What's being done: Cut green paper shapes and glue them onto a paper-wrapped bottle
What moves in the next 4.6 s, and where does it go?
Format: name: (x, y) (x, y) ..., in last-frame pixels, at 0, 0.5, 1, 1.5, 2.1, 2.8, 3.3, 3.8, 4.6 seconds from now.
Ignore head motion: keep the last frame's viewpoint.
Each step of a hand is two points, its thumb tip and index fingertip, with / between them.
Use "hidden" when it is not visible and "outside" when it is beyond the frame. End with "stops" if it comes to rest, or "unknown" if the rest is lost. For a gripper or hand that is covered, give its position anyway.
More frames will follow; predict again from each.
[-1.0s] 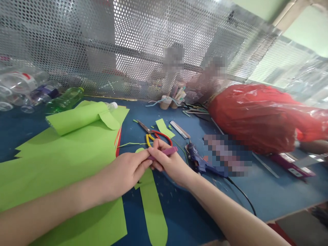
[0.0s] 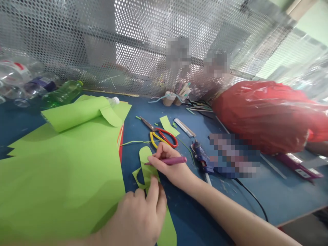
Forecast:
purple pen: (167, 161) (165, 161) (165, 162) (164, 162) (169, 158) (172, 156) (166, 158) stops
rounded green paper strip: (157, 195) (155, 192) (155, 192) (155, 191) (154, 192) (161, 186) (161, 188) stops
left hand: (155, 206)/(162, 186) (152, 203)/(159, 187) (152, 204)/(160, 186) (152, 203)/(160, 186) (154, 201)/(159, 184) (156, 201)/(156, 180) (154, 198)/(157, 181) (151, 198)/(159, 181) (150, 199)/(159, 181)
right hand: (148, 156)/(159, 159) (148, 156)/(159, 162) (147, 159)/(159, 163) (146, 160)/(158, 163) (153, 150)/(164, 158) (156, 149)/(163, 153) (152, 154)/(162, 159) (152, 154)/(161, 160) (150, 153)/(160, 158)

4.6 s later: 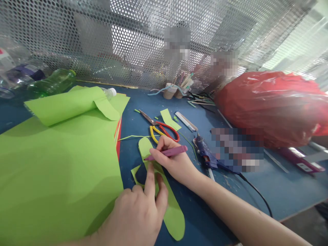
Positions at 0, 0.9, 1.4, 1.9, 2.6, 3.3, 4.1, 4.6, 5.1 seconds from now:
purple pen: (166, 153) (168, 153) (171, 149) (175, 148) (178, 146) (166, 153) (177, 145) stops
right hand: (151, 148)/(161, 154) (152, 147)/(161, 153) (157, 145)/(166, 150) (162, 146)/(170, 149) (164, 142)/(174, 148) (151, 149)/(161, 153) (163, 140)/(173, 147) (164, 142)/(173, 147) (165, 144)/(173, 148)

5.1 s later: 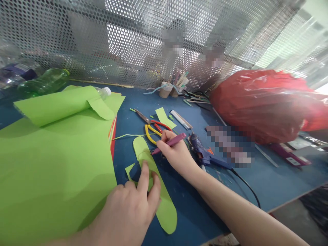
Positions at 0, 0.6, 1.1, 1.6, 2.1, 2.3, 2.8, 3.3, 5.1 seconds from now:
purple pen: (169, 144) (195, 135) (183, 145) (180, 148) (173, 146) (172, 149) (195, 117) (199, 119) (199, 119)
rounded green paper strip: (158, 184) (159, 189) (159, 189) (159, 189) (159, 189) (159, 189) (159, 189) (155, 191) (162, 143)
red and yellow scissors: (151, 124) (151, 124) (151, 124) (151, 124) (151, 124) (151, 124) (151, 124) (153, 124) (197, 121)
left hand: (145, 193)/(155, 176) (125, 129)/(131, 134) (143, 146)/(142, 135) (143, 150)/(147, 147) (144, 153)/(145, 154) (144, 153)/(146, 154) (141, 140)/(139, 130) (148, 159)/(138, 137) (172, 126)/(162, 124)
right hand: (158, 141)/(166, 146) (177, 120)/(178, 132) (167, 130)/(176, 140) (163, 133)/(176, 145) (160, 133)/(171, 143) (160, 135)/(172, 145) (178, 119)/(176, 118) (160, 134)/(164, 128) (178, 123)/(177, 126)

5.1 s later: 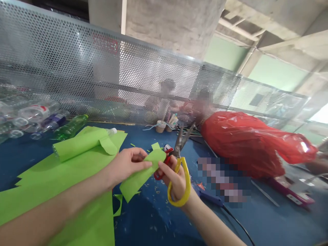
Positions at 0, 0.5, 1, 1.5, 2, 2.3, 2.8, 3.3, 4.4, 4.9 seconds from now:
rounded green paper strip: (142, 174) (135, 157) (137, 165) (143, 173) (144, 169) (145, 169) (146, 169) (146, 171) (137, 165) (136, 166)
red and yellow scissors: (176, 157) (165, 162) (158, 172) (157, 171) (156, 170) stops
left hand: (154, 162)/(149, 161) (145, 144)/(145, 149) (148, 146)/(147, 151) (149, 151)/(149, 153) (148, 149)/(148, 151) (149, 149)/(148, 153) (149, 151)/(150, 153) (149, 151)/(150, 154) (145, 147)/(145, 150) (146, 147)/(146, 149)
right hand: (158, 160)/(160, 162) (163, 160)/(153, 170) (153, 175)/(151, 183) (150, 177)/(148, 182) (149, 178)/(148, 182) (150, 177)/(149, 182) (151, 174)/(154, 184) (152, 173)/(154, 184) (152, 171)/(156, 183) (152, 171)/(157, 184)

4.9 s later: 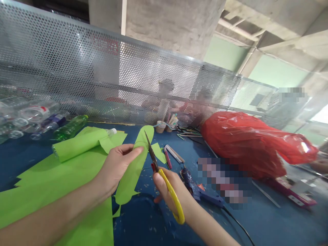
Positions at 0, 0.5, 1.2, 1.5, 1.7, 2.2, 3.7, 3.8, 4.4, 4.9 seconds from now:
rounded green paper strip: (134, 166) (133, 165) (131, 155) (129, 156) (126, 156) (133, 155) (115, 153) (115, 153) stops
red and yellow scissors: (157, 169) (158, 168) (157, 170) (157, 170) (157, 170) (158, 167) (156, 178) (156, 178) (158, 176) (158, 176)
left hand: (145, 148)/(145, 149) (144, 147)/(145, 148) (142, 146)/(142, 150) (141, 147)/(140, 150) (140, 147)/(139, 149) (137, 141)/(133, 138) (140, 145)/(144, 155) unknown
right hand: (151, 172)/(157, 185) (151, 172)/(157, 185) (149, 172)/(158, 185) (146, 174)/(158, 186) (146, 175)/(158, 187) (151, 167)/(158, 183) (156, 192)/(148, 192) (156, 191)/(148, 190) (155, 187)/(151, 188) (156, 184)/(154, 190)

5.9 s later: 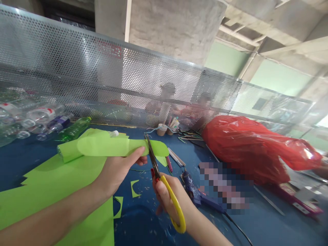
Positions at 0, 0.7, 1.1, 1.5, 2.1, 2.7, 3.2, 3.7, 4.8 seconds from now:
rounded green paper strip: (122, 147) (123, 140) (124, 140) (124, 138) (125, 138) (127, 137) (127, 137) (135, 149) (139, 180)
red and yellow scissors: (158, 176) (157, 176) (157, 177) (157, 176) (156, 177) (155, 177) (155, 177) hidden (172, 161)
left hand: (144, 147)/(145, 156) (141, 144)/(142, 148) (141, 144)/(142, 149) (142, 144)/(142, 151) (141, 143)/(142, 148) (138, 143)/(137, 150) (136, 142)/(136, 148) (153, 163)/(155, 165) (147, 166)/(153, 179)

